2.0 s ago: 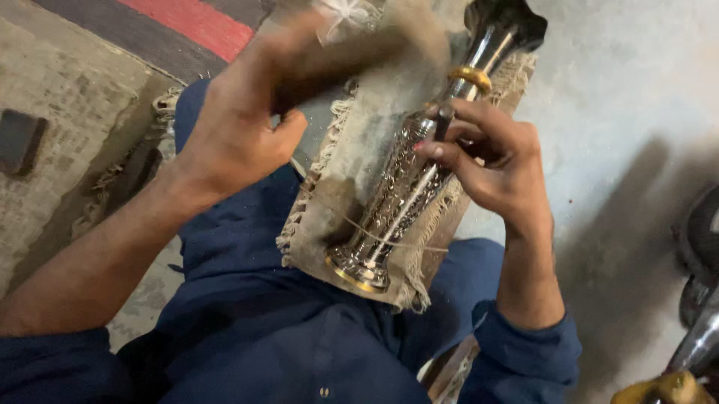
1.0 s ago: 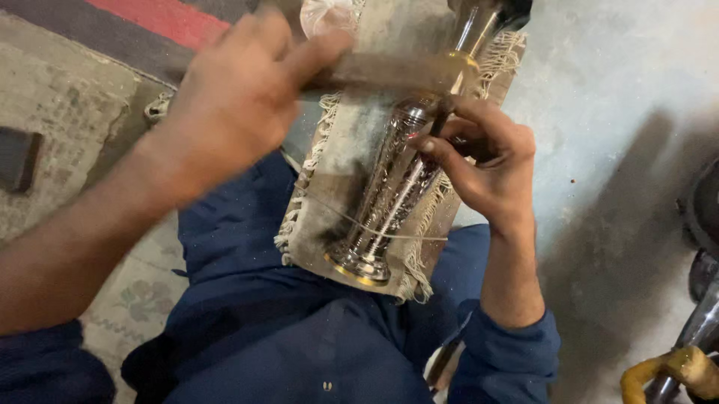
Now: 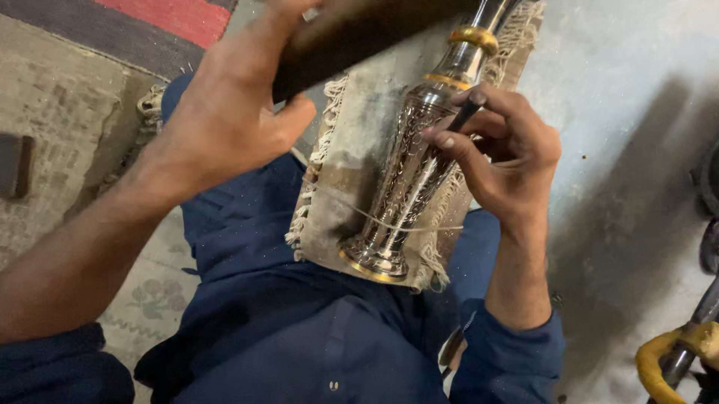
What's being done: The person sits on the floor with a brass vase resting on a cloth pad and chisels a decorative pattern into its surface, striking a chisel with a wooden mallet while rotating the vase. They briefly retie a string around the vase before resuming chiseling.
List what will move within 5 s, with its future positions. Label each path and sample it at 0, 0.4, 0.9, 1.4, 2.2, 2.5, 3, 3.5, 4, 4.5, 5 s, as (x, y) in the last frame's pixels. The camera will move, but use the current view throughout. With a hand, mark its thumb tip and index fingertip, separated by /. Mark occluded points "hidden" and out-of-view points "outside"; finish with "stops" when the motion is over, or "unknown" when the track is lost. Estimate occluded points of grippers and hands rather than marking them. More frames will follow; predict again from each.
wooden mallet: (343, 45) (360, 53) (350, 47) (369, 45) (355, 68) (346, 41) (341, 44) (344, 53) (393, 25) (372, 19) (369, 18)
dark steel chisel: (461, 118) (459, 119) (462, 117) (463, 119) (468, 126) (474, 127) (523, 131) (474, 135) stops
left hand: (303, 95)/(316, 8) (299, 81)/(331, 23) (301, 79)/(323, 36) (302, 68)/(355, 18) (300, 91)/(346, 32) (350, 87)/(367, 26) (342, 93)/(362, 20) (332, 111)/(343, 57) (324, 62)/(352, 16) (336, 33)/outside (335, 9)/outside
right hand: (444, 134)/(470, 90) (448, 132)/(467, 96) (447, 128)/(468, 99) (449, 131)/(465, 104) (455, 143)/(474, 103) (461, 135)/(478, 110) (504, 130)/(536, 105) (456, 142)/(482, 120) (451, 143)/(482, 122) (454, 139)/(482, 119) (456, 141)/(479, 119)

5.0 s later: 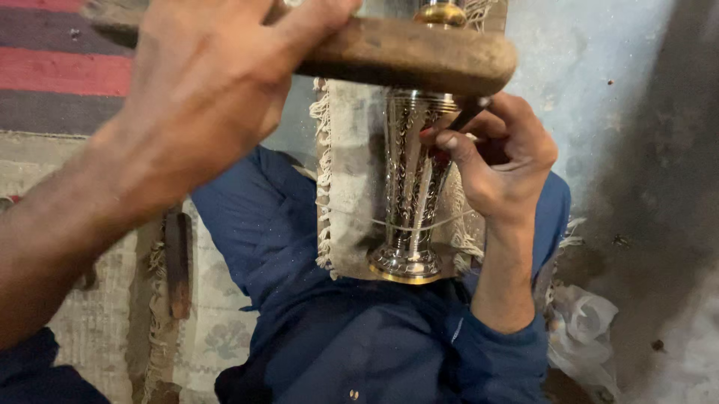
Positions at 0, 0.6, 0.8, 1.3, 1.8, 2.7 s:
wooden mallet: (320, 47) (320, 44) (318, 39) (348, 40) (344, 14) (349, 59)
dark steel chisel: (462, 120) (461, 119) (462, 117) (475, 126) (493, 134) (462, 150)
left hand: (287, 50)/(314, 5) (280, 46)/outside (270, 43)/outside (338, 103)/(341, 6) outside (290, 91)/(327, 19)
right hand: (450, 129)/(466, 101) (445, 134)/(467, 96) (446, 135)/(471, 92) (456, 134)/(478, 113) (480, 133)/(508, 119) (439, 150)/(472, 135)

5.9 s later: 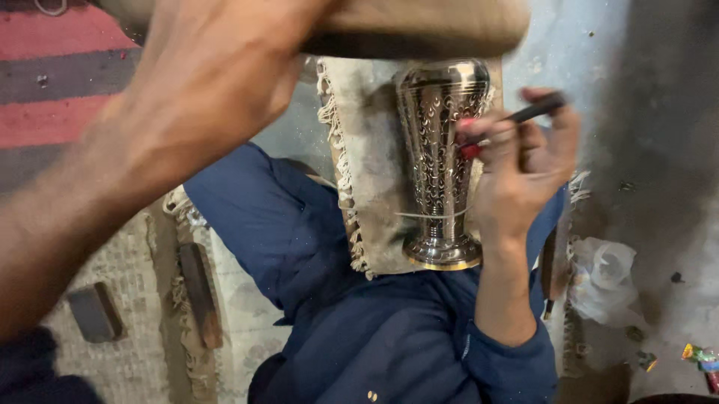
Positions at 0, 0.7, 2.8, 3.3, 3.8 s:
wooden mallet: (348, 25) (318, 163) (417, 31) (421, 32) hidden
dark steel chisel: (515, 120) (560, 185) (500, 119) stops
left hand: (286, 45)/outside (410, 271)/(444, 252) (313, 59)/outside (352, 10)/outside unknown
right hand: (503, 120)/(528, 100) (552, 178)/(577, 168) (479, 121)/(515, 104) (478, 120)/(511, 104) (476, 119)/(508, 100)

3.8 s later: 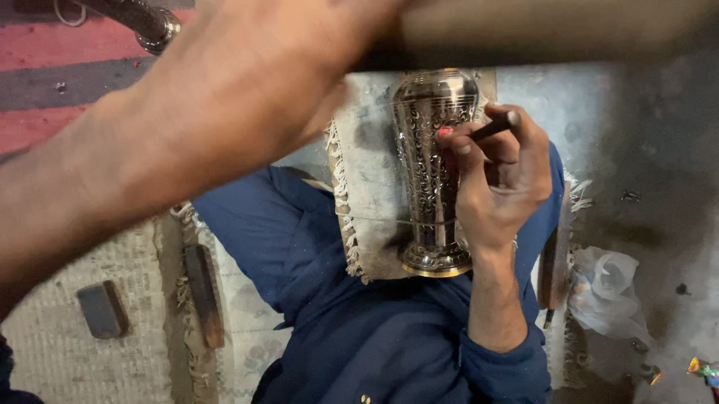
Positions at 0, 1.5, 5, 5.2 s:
wooden mallet: hidden (272, 78) outside outside
dark steel chisel: (485, 131) (553, 115) (508, 84) (511, 85)
right hand: (464, 133)/(494, 115) (536, 118)/(576, 86) (483, 93)/(518, 60) (485, 91)/(525, 58)

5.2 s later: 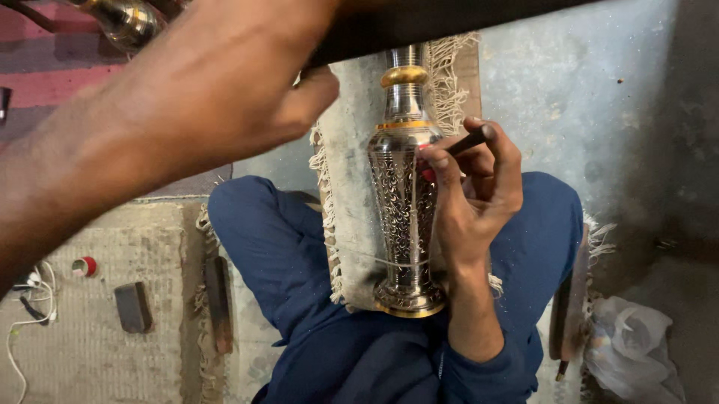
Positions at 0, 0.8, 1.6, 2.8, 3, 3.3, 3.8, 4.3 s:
wooden mallet: (388, 22) (277, 120) (307, 90) (295, 95) (301, 96) (315, 69) (240, 69) (304, 115)
dark steel chisel: (463, 145) (431, 154) (436, 152) (432, 153) (430, 156) (433, 154) (421, 147) (462, 164)
left hand: (312, 53)/(386, 2) (317, 179)/(302, 129) (258, 119)/(276, 66) (256, 106)/(271, 68) (263, 102)/(280, 73) (264, 104)/(288, 74) (257, 84)/(261, 54) (317, 188)/(310, 134)
right hand: (440, 148)/(474, 122) (420, 168)/(437, 130) (420, 164)/(452, 133) (419, 161)/(437, 136) (420, 163)/(439, 136) (421, 161)/(444, 132) (412, 157)/(425, 129) (446, 170)/(473, 150)

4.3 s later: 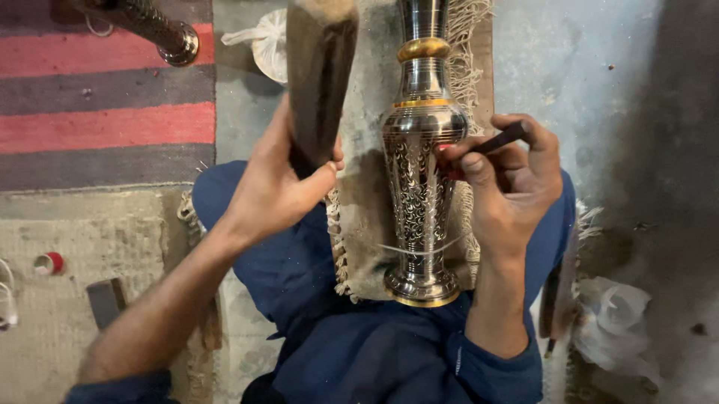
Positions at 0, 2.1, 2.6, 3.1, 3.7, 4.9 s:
wooden mallet: (318, 90) (437, 40) (430, 35) (423, 31) (310, 78) hidden
dark steel chisel: (490, 145) (496, 138) (494, 138) (491, 138) (476, 153) (465, 152)
left hand: (331, 172)/(324, 111) (347, 47)/(377, 8) unknown
right hand: (473, 151)/(502, 130) (470, 142)/(505, 120) (468, 144)/(504, 119) (470, 147)/(501, 123) (455, 157)/(489, 131) (450, 152)/(484, 138)

